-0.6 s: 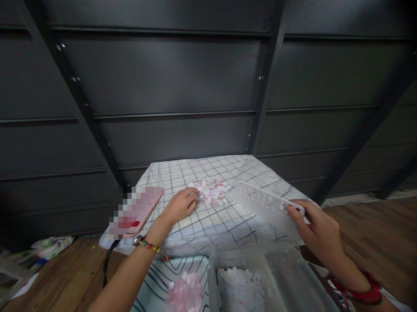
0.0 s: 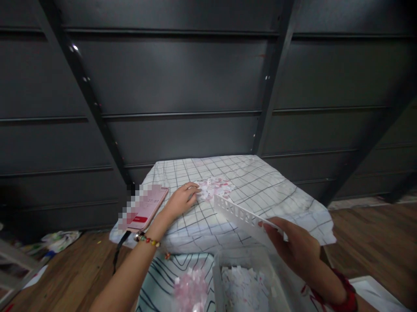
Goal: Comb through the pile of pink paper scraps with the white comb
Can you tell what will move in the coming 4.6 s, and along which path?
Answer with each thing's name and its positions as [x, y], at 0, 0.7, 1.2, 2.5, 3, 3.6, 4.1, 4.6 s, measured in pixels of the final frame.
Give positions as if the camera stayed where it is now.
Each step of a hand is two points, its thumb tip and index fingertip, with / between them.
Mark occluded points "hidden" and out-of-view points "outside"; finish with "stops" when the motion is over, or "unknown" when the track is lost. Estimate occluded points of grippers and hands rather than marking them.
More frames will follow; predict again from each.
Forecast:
white plastic comb: [248, 221] [215, 235] [242, 216] [247, 183] [256, 187] [256, 193] [250, 197] [252, 202]
left hand: [196, 194]/[202, 192] [183, 215]/[188, 214] [185, 213]/[191, 212] [203, 198]/[208, 196] [203, 198]/[209, 198] stops
right hand: [268, 227]/[264, 230] [240, 251]/[232, 244] [268, 215]/[267, 216] [260, 179]/[254, 178] [274, 181]/[267, 181] [274, 186]/[267, 185] [269, 190]/[261, 190] [270, 192]/[263, 193]

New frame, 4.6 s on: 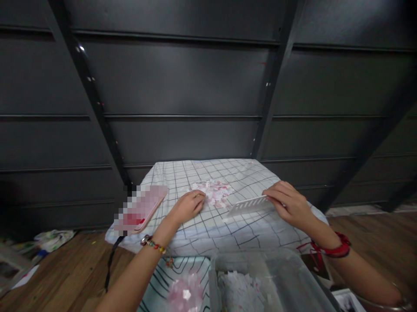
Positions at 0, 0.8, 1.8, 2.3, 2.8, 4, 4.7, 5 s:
white plastic comb: [250, 206] [240, 219] [250, 202] [243, 206] [244, 201] [273, 221] [245, 194] [246, 196]
left hand: [201, 203]/[207, 202] [201, 202]/[207, 201] [200, 202]/[206, 202] [200, 202]/[205, 202] [200, 202]/[206, 202] [210, 212]/[213, 210] [205, 205]/[209, 204] [204, 205]/[208, 204]
right hand: [269, 197]/[261, 198] [257, 213]/[250, 214] [268, 197]/[264, 196] [261, 203]/[256, 201] [262, 198]/[257, 197] [294, 210]/[288, 210] [263, 191]/[255, 190] [264, 192]/[257, 191]

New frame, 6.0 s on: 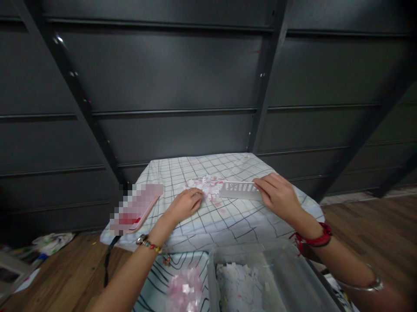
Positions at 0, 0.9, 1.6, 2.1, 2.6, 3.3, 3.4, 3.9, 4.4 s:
white plastic comb: [241, 191] [235, 192] [234, 197] [240, 201] [231, 205] [201, 233] [206, 228] [235, 184] [242, 176]
left hand: [200, 201]/[204, 200] [200, 201]/[204, 200] [199, 201]/[204, 199] [197, 201]/[203, 199] [184, 212]/[190, 205] [176, 209]/[184, 204] [176, 209]/[184, 205] [178, 211]/[186, 208] [184, 195]/[185, 185]
right hand: [258, 185]/[251, 184] [254, 188]/[244, 189] [253, 191]/[246, 191] [260, 200]/[253, 200] [247, 205]/[242, 202] [226, 234]/[213, 226] [229, 229]/[217, 223] [249, 177]/[246, 176] [255, 169]/[251, 168]

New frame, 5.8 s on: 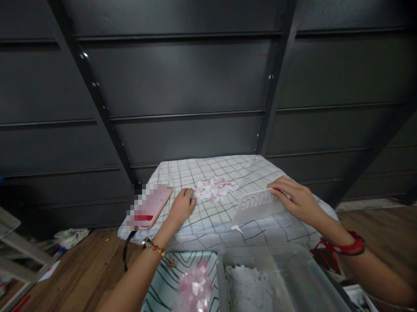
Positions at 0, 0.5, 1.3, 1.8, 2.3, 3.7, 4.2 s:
white plastic comb: [259, 206] [260, 209] [230, 165] [234, 168] [236, 169] [228, 182] [232, 182]
left hand: [193, 198]/[194, 190] [193, 198]/[194, 191] [193, 197]/[194, 191] [193, 197]/[194, 191] [195, 197]/[195, 190] [195, 183]/[192, 176] [196, 185]/[195, 178]
right hand: [271, 190]/[266, 191] [273, 195]/[268, 196] [241, 158]/[237, 157] [246, 162]/[243, 160] [246, 164]/[250, 156] [235, 172]/[236, 160] [241, 171]/[242, 161]

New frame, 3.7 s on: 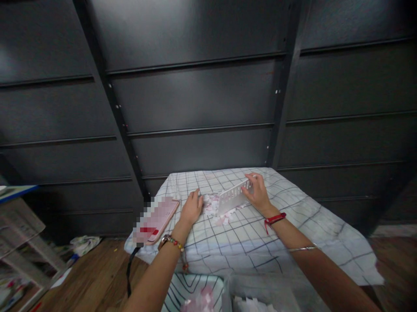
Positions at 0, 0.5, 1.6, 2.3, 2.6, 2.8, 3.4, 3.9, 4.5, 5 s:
white plastic comb: [235, 198] [239, 199] [252, 212] [249, 211] [248, 209] [245, 213] [253, 211] [258, 211] [244, 219] [234, 240]
left hand: [202, 197]/[199, 190] [203, 199]/[202, 192] [202, 214]/[201, 203] stops
right hand: [243, 187]/[244, 175] [248, 188]/[250, 178] [265, 206]/[264, 199] [262, 204]/[261, 198] [260, 204]/[259, 197] [259, 207]/[259, 201] [267, 205]/[266, 199] [271, 206]/[270, 200] [262, 220]/[261, 219] [255, 238]/[255, 241]

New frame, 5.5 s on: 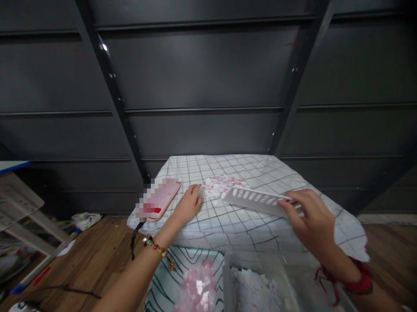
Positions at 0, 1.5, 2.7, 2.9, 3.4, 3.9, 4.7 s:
white plastic comb: [258, 202] [251, 195] [277, 188] [277, 186] [281, 187] [280, 187] [278, 198]
left hand: [201, 196]/[202, 186] [204, 198]/[205, 187] [227, 203]/[230, 190] [227, 203]/[230, 191] [225, 204]/[228, 191] stops
right hand: [281, 199]/[282, 200] [268, 187]/[267, 188] [292, 180]/[291, 179] [292, 179]/[291, 178] [300, 180]/[298, 180] [298, 180]/[297, 180] [299, 193]/[298, 192]

